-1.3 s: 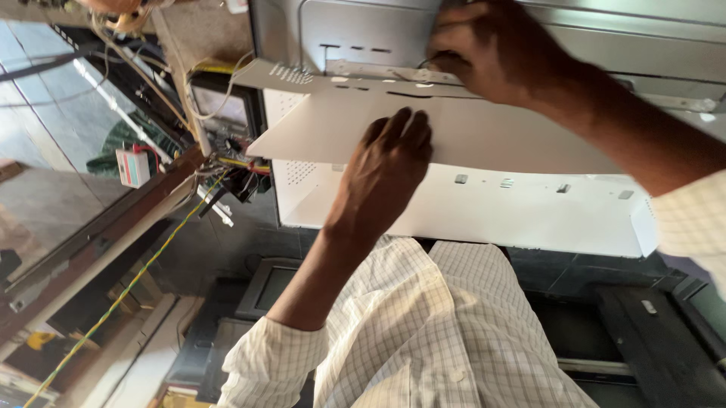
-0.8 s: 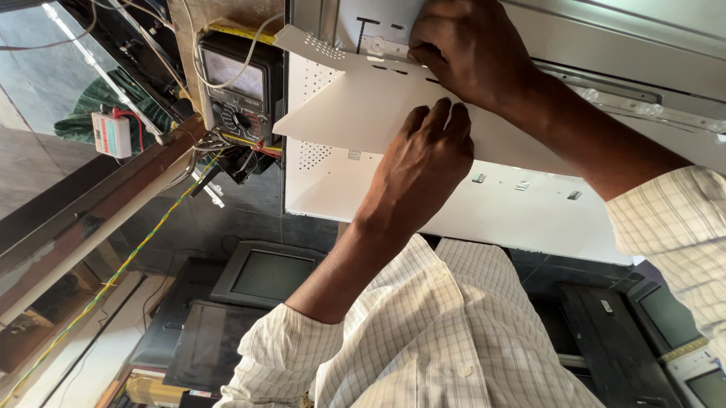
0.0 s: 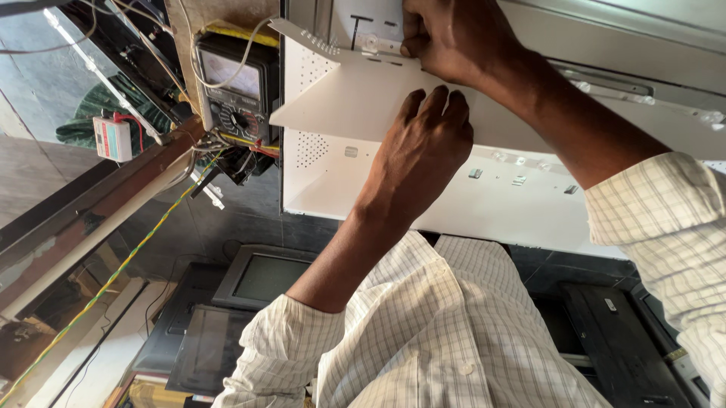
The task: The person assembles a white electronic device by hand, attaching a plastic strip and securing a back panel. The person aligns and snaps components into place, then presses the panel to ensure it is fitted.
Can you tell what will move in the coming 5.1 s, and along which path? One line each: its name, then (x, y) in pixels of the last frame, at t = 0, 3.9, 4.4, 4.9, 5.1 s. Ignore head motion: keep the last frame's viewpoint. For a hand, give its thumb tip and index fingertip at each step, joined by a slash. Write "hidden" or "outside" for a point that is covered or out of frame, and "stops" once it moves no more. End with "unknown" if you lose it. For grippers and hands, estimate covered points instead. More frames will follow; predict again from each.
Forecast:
white reflector sheet: (488, 142) (577, 223) (600, 134) (571, 138) (556, 146)
strip of beige tape: hidden (444, 282) (561, 236) outside (702, 59)
left hand: (440, 127)/(436, 147) (516, 139)/(528, 126) (485, 106)/(526, 87) (506, 109)/(497, 87) (521, 110)/(539, 34)
right hand: (406, 48)/(423, 39) (444, 293)/(441, 288) outside outside (688, 92)/(715, 45)

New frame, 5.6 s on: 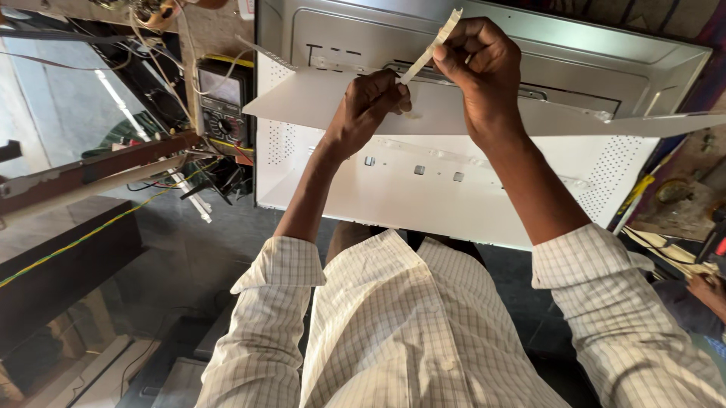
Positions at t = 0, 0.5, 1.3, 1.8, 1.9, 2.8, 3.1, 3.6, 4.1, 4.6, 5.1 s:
strip of beige tape: (431, 48) (533, 46) (611, 114) (602, 118) (593, 118) (582, 120) (583, 119) (589, 108) (584, 107) (583, 114) (584, 114)
left hand: (398, 87)/(401, 101) (414, 119)/(404, 119) (499, 139)/(516, 133) (509, 165)/(520, 165) (511, 162)/(520, 164) stops
right hand: (433, 47)/(443, 38) (550, 37)/(571, 25) (601, 148)/(620, 104) (604, 124)/(607, 110) (600, 124)/(601, 113) (586, 133)/(586, 112) (588, 131)/(587, 105) (588, 134)/(597, 96) (583, 135)/(609, 103) (585, 123)/(609, 113) (589, 114)/(603, 110)

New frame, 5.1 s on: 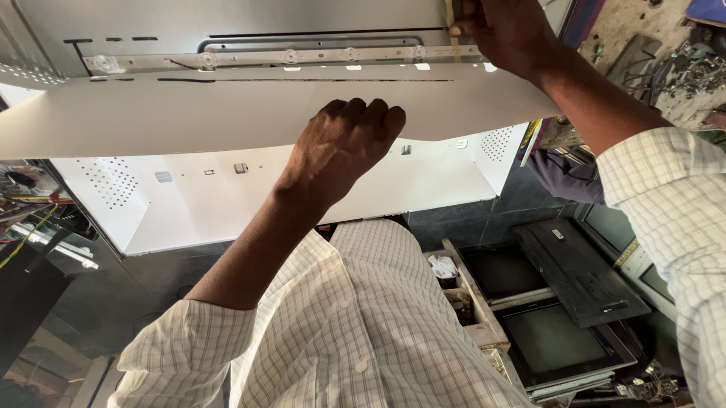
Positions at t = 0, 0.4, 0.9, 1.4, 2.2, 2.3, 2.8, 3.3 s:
white reflector sheet: (295, 130) (297, 131) (290, 125) (303, 108) (305, 116) (304, 119) (300, 117) (300, 114)
left hand: (375, 119)/(379, 125) (374, 118)/(375, 127) (370, 109)/(373, 114) (452, 90)/(435, 51) (451, 86)/(442, 48) (447, 90)/(432, 59) (445, 90)/(425, 64) (434, 85)/(422, 67)
right hand: (457, 29)/(470, 21) (456, 38)/(472, 23) (456, 28)/(462, 15) (459, 23)/(459, 10) (456, 12)/(455, 7) (454, 17)/(454, 9) (466, 18)/(461, 12) (469, 16)/(461, 5)

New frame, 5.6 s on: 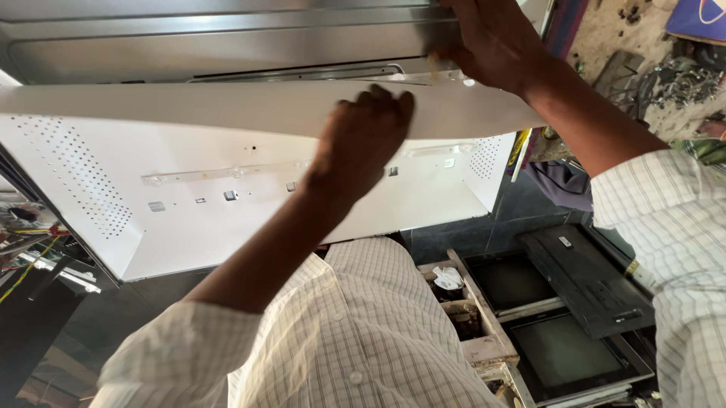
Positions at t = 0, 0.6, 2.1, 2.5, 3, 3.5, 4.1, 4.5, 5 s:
white reflector sheet: (301, 130) (290, 149) (211, 180) (216, 177) (206, 183) (215, 182) (209, 184) (213, 180) (148, 183)
strip of beige tape: hidden (339, 30) (157, 123) (145, 118) hidden hidden hidden (131, 118) hidden
left hand: (378, 131)/(384, 110) (232, 155)/(233, 159) (245, 165)/(244, 157) (249, 163)/(252, 166) (247, 161)/(243, 137) (254, 159)/(251, 157) (249, 163)/(245, 161) (254, 157)/(252, 135) (133, 142)/(118, 130)
right hand: (439, 58)/outside (372, 63)/(347, 26) (169, 118)/(162, 113) (160, 115)/(138, 100) (135, 106)/(125, 91) (132, 111)/(139, 97) (144, 105)/(152, 98) (128, 86)/(87, 75) (173, 21)/(186, 11)

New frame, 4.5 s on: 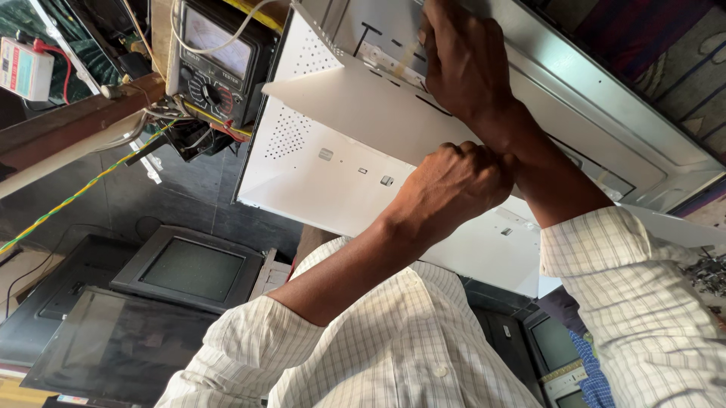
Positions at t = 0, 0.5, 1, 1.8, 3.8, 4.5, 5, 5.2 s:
white reflector sheet: (414, 156) (468, 157) (499, 152) (444, 110) hidden (439, 129) stops
long white LED strip: (459, 182) (459, 182) (459, 182) (459, 182) (459, 182) (464, 152) (471, 132) (461, 133)
left hand: (481, 168)/(501, 152) (496, 122)/(520, 114) (368, 38)/(359, 38) (395, 31)/(386, 31) unknown
right hand: (427, 31)/(421, 0) (569, 35)/(574, 32) (437, 133)/(444, 102) (547, 179)/(590, 150) unknown

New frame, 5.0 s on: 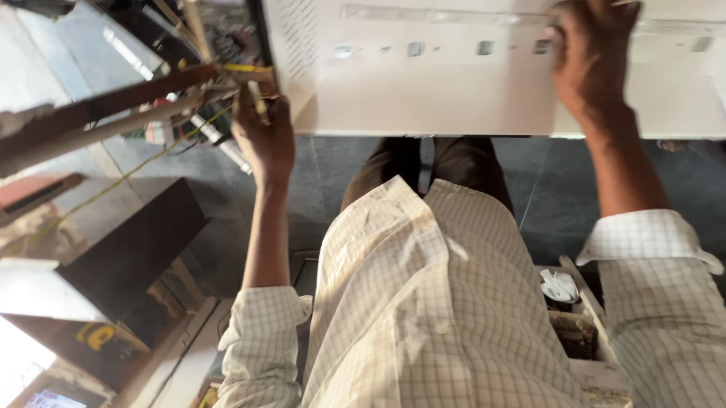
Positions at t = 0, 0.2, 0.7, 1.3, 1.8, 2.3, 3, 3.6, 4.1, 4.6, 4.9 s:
white reflector sheet: (488, 45) (488, 45) (488, 45) (488, 45) (488, 45) (488, 45) (488, 45) (454, 2) outside (444, 25) (441, 45)
long white LED strip: (533, 20) (525, 30) (547, 55) (618, 86) (621, 122) (593, 120) (670, 176) (671, 164) (724, 139) outside outside
left hand: (278, 99)/(263, 81) (273, 116)/(268, 110) (337, 126)/(333, 112) (451, 110)/(459, 94) (495, 14)/(506, 13) (478, 59)/(498, 54) (581, 129)/(607, 114) (628, 145)/(671, 105) (625, 146)/(652, 105) (564, 125)/(583, 114) (523, 126)/(528, 129)
right hand: (560, 44)/(560, 36) (566, 42)/(567, 40) (567, 67)/(570, 59) (619, 112)/(634, 115) (641, 152)/(655, 159) (620, 128)/(638, 120) outside outside outside outside outside

